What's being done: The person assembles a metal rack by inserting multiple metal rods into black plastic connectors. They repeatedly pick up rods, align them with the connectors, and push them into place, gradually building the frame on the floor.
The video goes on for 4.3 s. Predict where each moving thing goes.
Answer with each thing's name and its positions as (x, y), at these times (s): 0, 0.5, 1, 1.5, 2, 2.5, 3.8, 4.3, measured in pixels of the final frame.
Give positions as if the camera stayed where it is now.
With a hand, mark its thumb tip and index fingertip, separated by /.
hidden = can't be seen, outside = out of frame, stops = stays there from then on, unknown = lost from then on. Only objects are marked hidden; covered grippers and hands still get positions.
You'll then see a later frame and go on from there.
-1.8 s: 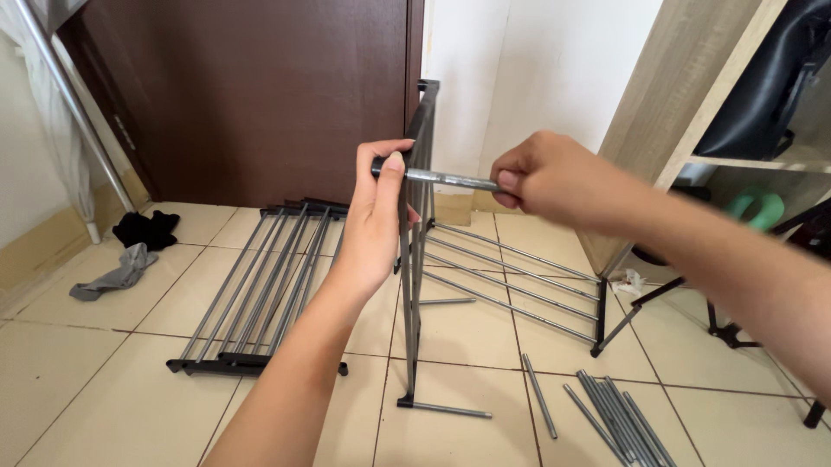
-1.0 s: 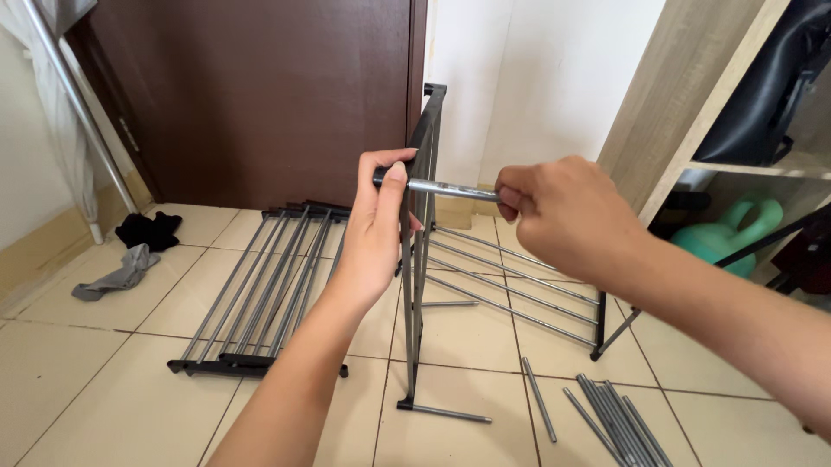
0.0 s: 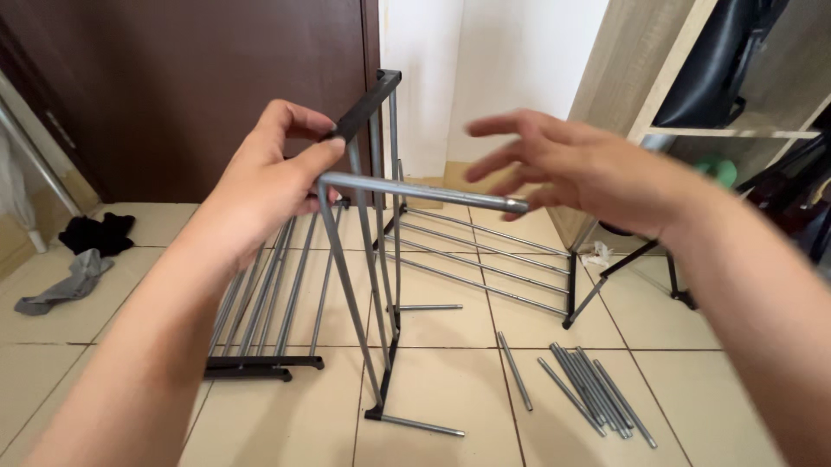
rack shelf panel with black connectors: (370, 246) (347, 267) (339, 270) (327, 261) (316, 259) (325, 284) (322, 272) (326, 277)
short metal rod: (426, 192) (385, 243) (422, 246) (430, 226) (407, 226) (428, 277) (440, 313) (458, 340)
short metal rod: hidden hidden (584, 366) (610, 122) (446, 114) (424, 99) (408, 96) (415, 103)
left hand: (331, 141)/(330, 131) (323, 152)/(311, 112) (354, 142)/(335, 106) (330, 144)/(311, 95) (320, 131)/(312, 105) (329, 161)/(317, 94) (339, 155)/(348, 96) (352, 165)/(372, 109)
right hand: (526, 141)/(481, 148) (574, 395)/(583, 387) (589, 374)/(582, 363) (638, 129)/(629, 124) (471, 126)/(470, 118) (455, 112)/(448, 103) (445, 98)/(434, 96) (457, 101)/(458, 110)

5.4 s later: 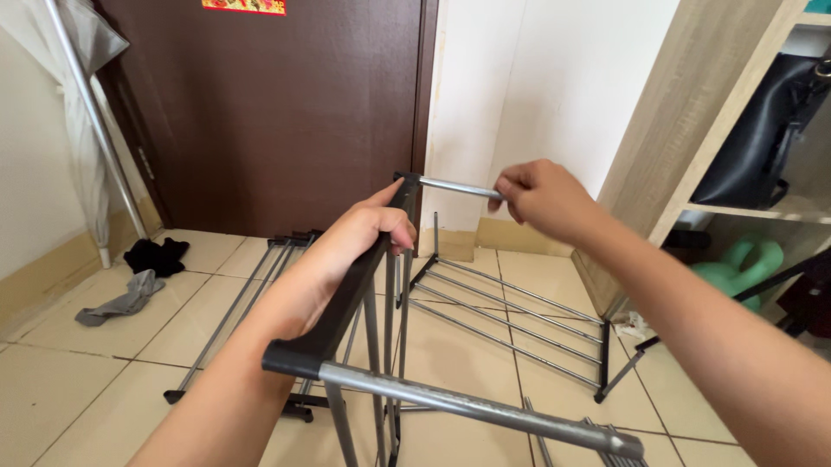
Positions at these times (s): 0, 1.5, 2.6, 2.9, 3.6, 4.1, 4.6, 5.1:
short metal rod: (478, 409) (478, 416) (489, 390) (484, 382) (490, 390) (482, 387) (499, 397) (497, 394)
short metal rod: (467, 189) (462, 187) (457, 184) (449, 178) (458, 181) stops
left hand: (405, 237)/(424, 188) (406, 231)/(409, 178) (401, 241)/(418, 193) (393, 236)/(393, 179) (401, 236)/(420, 192) (397, 237)/(403, 182) (401, 237)/(410, 181) (404, 238)/(410, 182)
right hand: (506, 182)/(504, 205) (503, 187)/(499, 194) (481, 181)/(488, 202) (496, 189)/(482, 185) (504, 191)/(496, 195) (502, 187)/(492, 191) (497, 179)/(497, 198) (512, 191)/(499, 190)

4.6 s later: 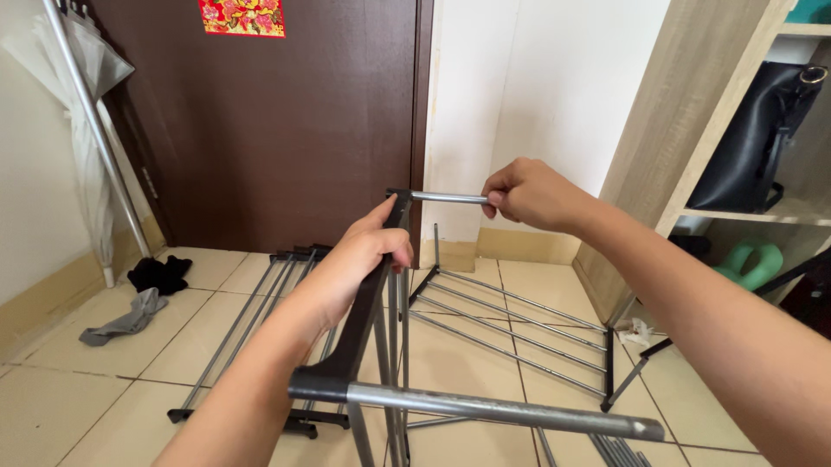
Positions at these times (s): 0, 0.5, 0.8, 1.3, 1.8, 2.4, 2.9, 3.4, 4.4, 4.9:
short metal rod: (503, 411) (501, 409) (507, 399) (509, 423) (512, 411) (504, 413) (515, 414) (507, 418) (517, 415) (524, 441)
left hand: (403, 255)/(411, 201) (406, 256)/(411, 202) (407, 253)/(408, 201) (412, 258)/(425, 204) (415, 256)/(427, 205) (412, 256)/(424, 206) (414, 255)/(430, 205) stops
right hand: (495, 196)/(495, 215) (510, 208)/(497, 207) (498, 197)/(491, 208) (484, 195)/(490, 213) (504, 206)/(494, 209) (505, 211)/(494, 211) (492, 201)/(489, 212) (486, 195)/(489, 213) (493, 195)/(493, 203) (498, 196)/(503, 214)

